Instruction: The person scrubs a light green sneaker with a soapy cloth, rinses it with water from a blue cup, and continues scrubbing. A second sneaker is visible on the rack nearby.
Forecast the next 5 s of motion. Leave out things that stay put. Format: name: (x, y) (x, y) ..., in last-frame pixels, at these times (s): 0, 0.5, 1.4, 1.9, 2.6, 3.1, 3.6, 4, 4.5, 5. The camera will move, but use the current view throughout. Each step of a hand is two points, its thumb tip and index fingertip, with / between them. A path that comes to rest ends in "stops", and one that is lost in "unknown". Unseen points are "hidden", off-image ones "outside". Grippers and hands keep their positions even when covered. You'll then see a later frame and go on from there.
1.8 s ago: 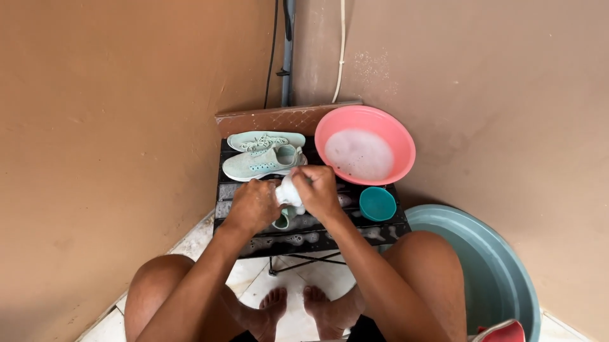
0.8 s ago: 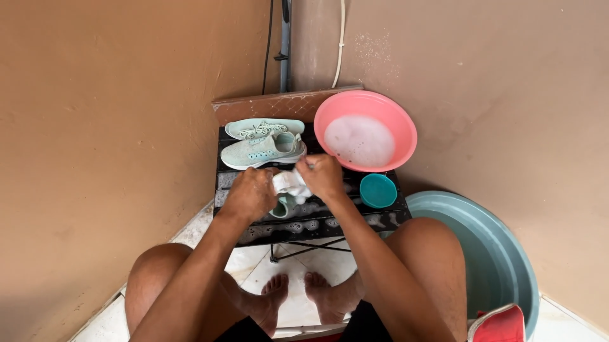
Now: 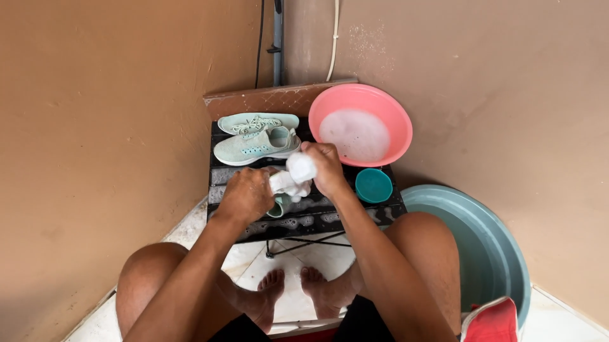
foamy mint green scrub brush: (302, 166) (303, 171) (302, 174) (299, 176) (302, 172) (297, 171) (296, 167) (292, 176) (298, 170) (292, 173)
left hand: (267, 192)/(276, 176) (266, 188)/(273, 175) (268, 189)/(277, 176) (271, 188)/(276, 179) (276, 193)/(277, 182) (273, 196)/(278, 179) (276, 193)/(279, 172) (283, 187)/(292, 169) (291, 182)/(294, 171) (291, 185)/(289, 178)
right hand: (299, 148)/(304, 164) (304, 157)/(304, 176) (298, 162)/(303, 178) (297, 160)/(303, 178) (303, 156)/(301, 169) (291, 155)/(293, 167) (294, 152)/(291, 168) (290, 160)/(299, 185) (305, 153)/(310, 173) (293, 162)/(299, 173)

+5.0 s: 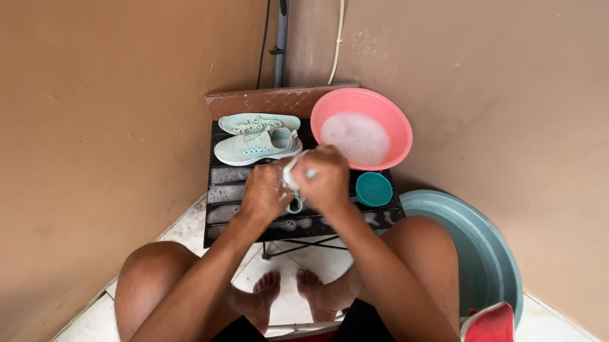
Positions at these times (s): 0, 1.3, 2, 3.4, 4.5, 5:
soapy light green sneaker: (293, 192) (289, 196) (276, 191) (283, 197) (282, 192) (279, 190)
left hand: (293, 185)/(291, 178) (283, 191)/(292, 175) (256, 199)/(271, 180) (285, 198)/(290, 176) (284, 197)/(283, 179) (282, 194)/(280, 176)
right hand: (297, 162)/(303, 173) (293, 168)/(294, 178) (304, 155)/(306, 166) (298, 159)/(299, 176) (303, 158)/(309, 183) (302, 167)/(300, 190)

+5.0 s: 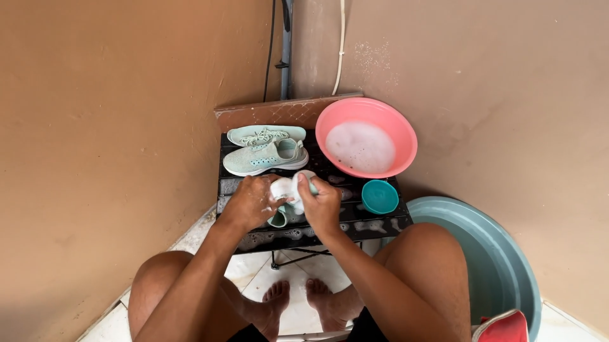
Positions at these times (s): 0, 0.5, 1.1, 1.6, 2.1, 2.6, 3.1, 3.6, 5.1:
right hand: (305, 176)/(303, 199) (302, 172)/(306, 199) (307, 176)/(309, 195) (311, 173)/(308, 189) (318, 173)/(315, 194) (305, 179)/(302, 192) (308, 178)/(308, 191) (306, 171)/(306, 189) (296, 174)/(297, 184)

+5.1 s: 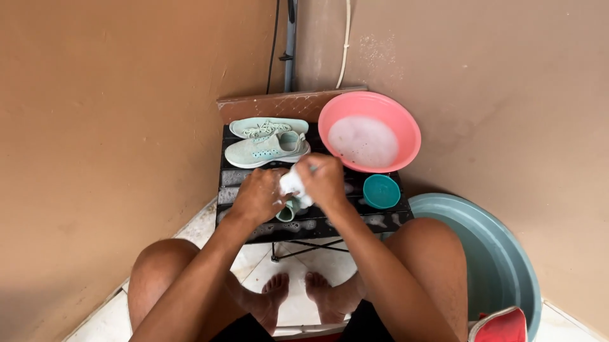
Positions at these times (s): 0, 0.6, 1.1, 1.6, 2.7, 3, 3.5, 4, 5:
soapy light green sneaker: (290, 197) (288, 199) (290, 195) (290, 195) (297, 203) (298, 194) (298, 195) (293, 161) (282, 190)
foamy mint green scrub brush: (300, 176) (293, 181) (299, 177) (299, 178) (353, 144) (351, 155) (351, 147) (314, 141) (313, 199)
left hand: (284, 195)/(288, 182) (283, 195)/(287, 176) (284, 195)/(290, 179) (280, 198)/(288, 181) (271, 210)/(271, 195) (299, 200)/(288, 170) (312, 189)/(294, 191) (311, 152)/(279, 155) (254, 192)/(265, 191)
right hand: (299, 165)/(300, 175) (289, 167)/(299, 185) (303, 160)/(307, 175) (299, 170)/(299, 182) (348, 149)/(358, 143) (346, 155)/(355, 149) (348, 153)/(351, 142) (309, 139)/(313, 144) (320, 181)/(316, 199)

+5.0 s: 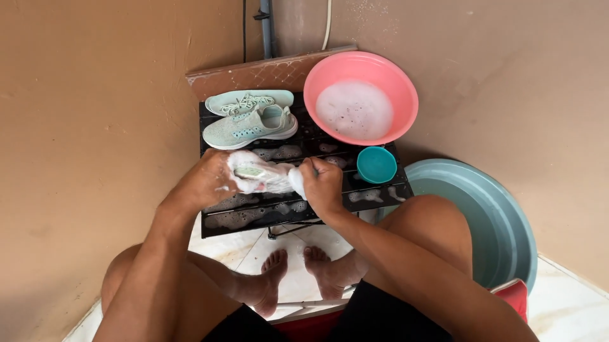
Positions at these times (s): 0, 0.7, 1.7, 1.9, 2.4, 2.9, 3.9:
soapy light green sneaker: (264, 176) (276, 177) (277, 176) (269, 179) (277, 156) (284, 163) (280, 148)
foamy mint green scrub brush: (301, 180) (297, 173) (314, 171) (297, 173) (322, 139) (302, 175) (310, 152)
left hand: (233, 181)/(246, 178) (266, 190)/(278, 179) (272, 191)/(267, 181) (269, 192)/(262, 188) (275, 182)/(280, 168) (280, 189)/(292, 175) (271, 179)/(288, 171)
right hand: (307, 160)/(304, 179) (295, 156)/(293, 169) (319, 152)/(314, 165) (297, 153)/(295, 165) (328, 119)/(336, 145) (299, 162)/(305, 179) (319, 137)/(325, 159)

